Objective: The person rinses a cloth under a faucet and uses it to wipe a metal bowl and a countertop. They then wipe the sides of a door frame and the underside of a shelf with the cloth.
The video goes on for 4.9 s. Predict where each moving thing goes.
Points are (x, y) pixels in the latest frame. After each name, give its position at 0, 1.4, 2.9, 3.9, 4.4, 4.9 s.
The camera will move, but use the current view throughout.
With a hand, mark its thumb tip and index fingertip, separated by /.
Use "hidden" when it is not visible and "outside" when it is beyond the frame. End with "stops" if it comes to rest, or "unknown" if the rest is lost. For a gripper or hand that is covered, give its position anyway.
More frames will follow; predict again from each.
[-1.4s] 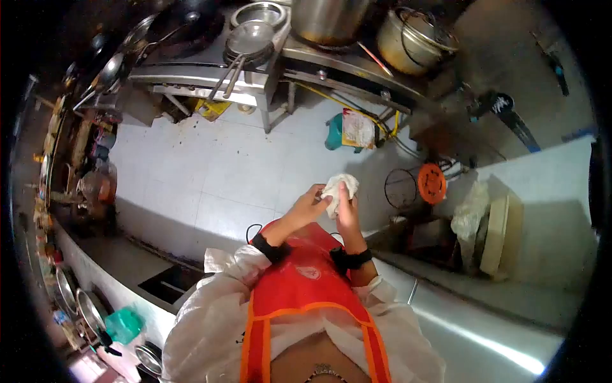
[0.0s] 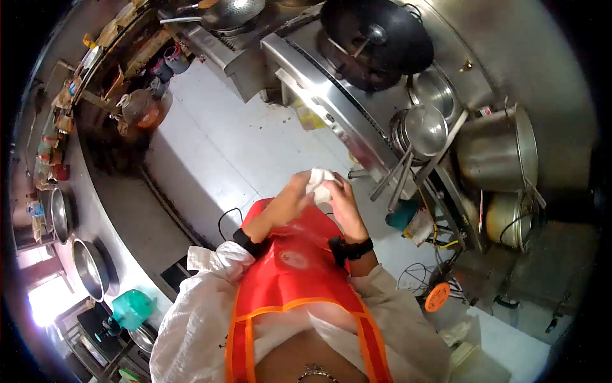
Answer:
white cloth: (320, 184) (196, 49) (354, 307) outside outside outside
left hand: (310, 195)/(313, 175) (198, 50)/(208, 45) (364, 305)/(353, 305) outside outside outside
right hand: (328, 182)/(322, 174) (200, 46)/(200, 45) (361, 312)/(365, 309) outside outside outside/(145, 378)

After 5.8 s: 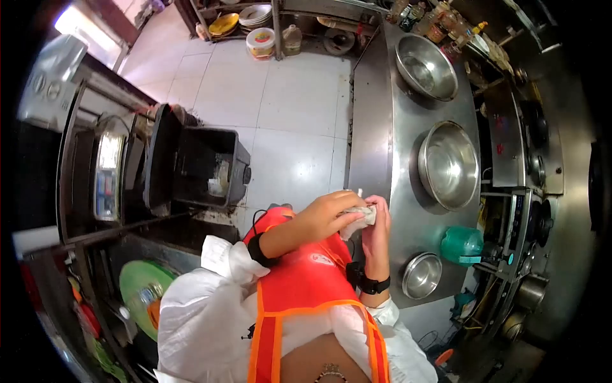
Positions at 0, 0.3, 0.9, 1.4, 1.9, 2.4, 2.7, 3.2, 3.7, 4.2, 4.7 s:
white cloth: (358, 219) (334, 137) (306, 19) outside outside outside outside outside outside outside outside
left hand: (358, 218)/(361, 209) (338, 114)/(339, 115) (308, 11)/(310, 12) outside outside outside outside (273, 8)/(270, 10) (282, 5)/(283, 8) outside outside
right hand: (380, 203)/(369, 203) (342, 144)/(343, 132) (304, 26)/(298, 15) outside outside outside outside outside outside outside outside

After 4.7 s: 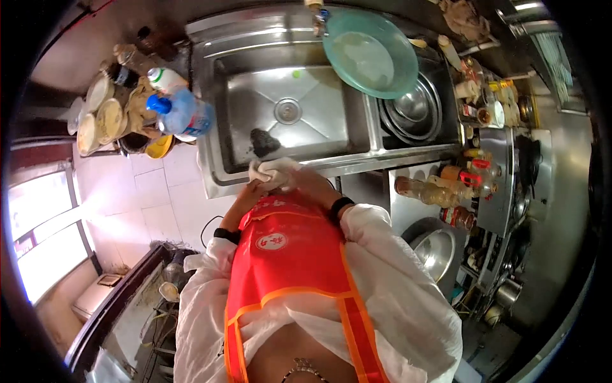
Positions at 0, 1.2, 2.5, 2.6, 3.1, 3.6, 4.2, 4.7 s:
white cloth: (273, 172) (341, 156) (388, 146) (394, 146) (371, 161) (369, 164) (299, 166) (313, 171)
left hand: (264, 187)/(266, 184) (337, 170)/(342, 160) (408, 159)/(410, 155) (413, 164)/(419, 160) (368, 167)/(374, 161) (367, 167)/(375, 160) (304, 170)/(306, 166) (325, 163)/(322, 166)
right hand: (296, 187)/(289, 170) (341, 172)/(352, 152) (375, 190)/(374, 185) (379, 195)/(377, 190) (367, 185)/(365, 179) (368, 193)/(363, 186) (302, 182)/(314, 153) (312, 173)/(329, 154)

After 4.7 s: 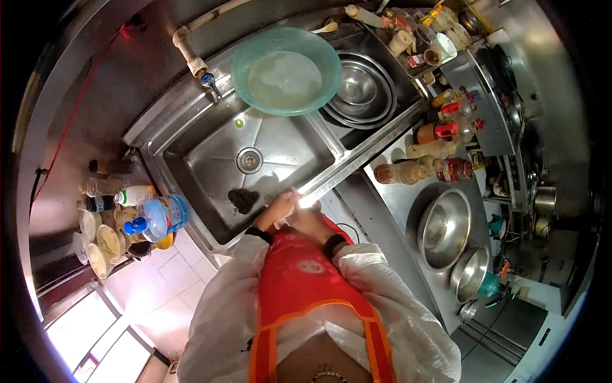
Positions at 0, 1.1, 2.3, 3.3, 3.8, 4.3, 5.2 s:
white cloth: (290, 209) (275, 210) (280, 210) (280, 179) (199, 148) (176, 118) (182, 117)
left hand: (296, 197)/(297, 199) (290, 221)/(279, 204) (297, 216)/(284, 200) (270, 169)/(266, 169) (186, 143)/(186, 147) (190, 126)/(190, 121) (205, 97)/(207, 98)
right hand: (287, 214)/(293, 189) (356, 120)/(354, 118) (357, 92)/(365, 86) (318, 171)/(307, 162) (313, 175)/(308, 169) (338, 128)/(333, 131) (353, 105)/(347, 100)

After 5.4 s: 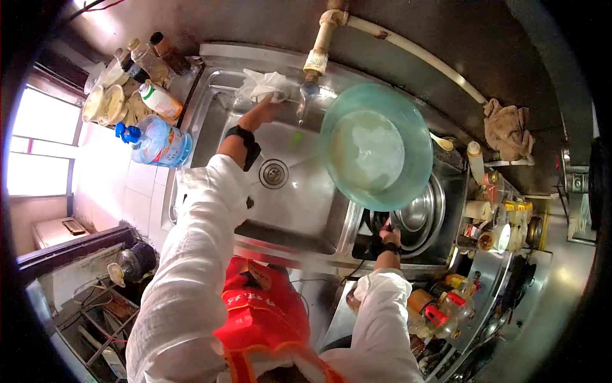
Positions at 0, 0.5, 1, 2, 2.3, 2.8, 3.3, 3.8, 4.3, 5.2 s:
nested pair of steel bowls: (414, 209) (435, 219) (450, 222) (435, 242) (426, 243) (422, 250) (409, 256) (413, 260) (420, 259) (410, 219)
left hand: (280, 101)/(284, 99) (273, 110)/(270, 108) (331, 97)/(327, 117) (326, 107)/(318, 127) (331, 102)/(327, 122) (317, 108)/(318, 132) (302, 115)/(302, 117) (302, 117)/(299, 120) (302, 122)/(309, 126) (244, 131)/(247, 126)
right hand: (399, 225)/(397, 218) (411, 231)/(408, 227) (421, 246)/(419, 238) (407, 272)/(405, 265) (397, 272)/(394, 264) (392, 278)/(389, 271) (378, 291)/(376, 284) (380, 293)/(379, 289) (388, 280)/(386, 277) (391, 236)/(391, 231)

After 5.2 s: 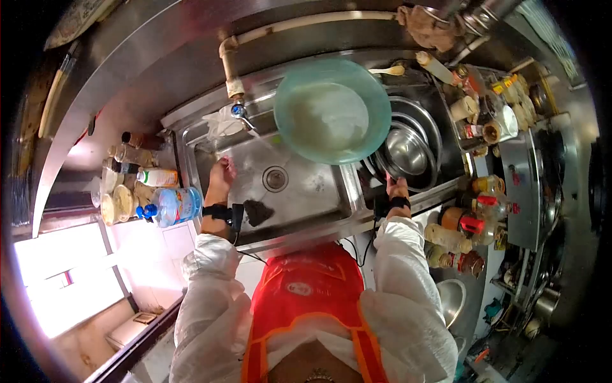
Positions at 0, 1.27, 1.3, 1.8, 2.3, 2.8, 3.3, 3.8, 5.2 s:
white cloth: (223, 123) (230, 137) (232, 140) (261, 140) (260, 147) (258, 145) (271, 157) (257, 143) (264, 155)
nested pair of steel bowls: (404, 151) (392, 148) stops
left hand: (226, 162)/(226, 157) (228, 138)/(233, 133) (229, 142)/(235, 135) (261, 151)/(257, 141) (259, 152)/(261, 154) (274, 161)/(275, 156) (276, 169)/(274, 164) (271, 153)/(273, 148) (246, 141)/(263, 135)
right hand: (399, 175)/(397, 170) (287, 167)/(284, 165) (283, 160)/(280, 159) (263, 137)/(270, 131) (264, 140)/(265, 139) (254, 142)/(257, 140) (276, 137)/(274, 140) (255, 134)/(254, 135) (279, 129)/(276, 126)

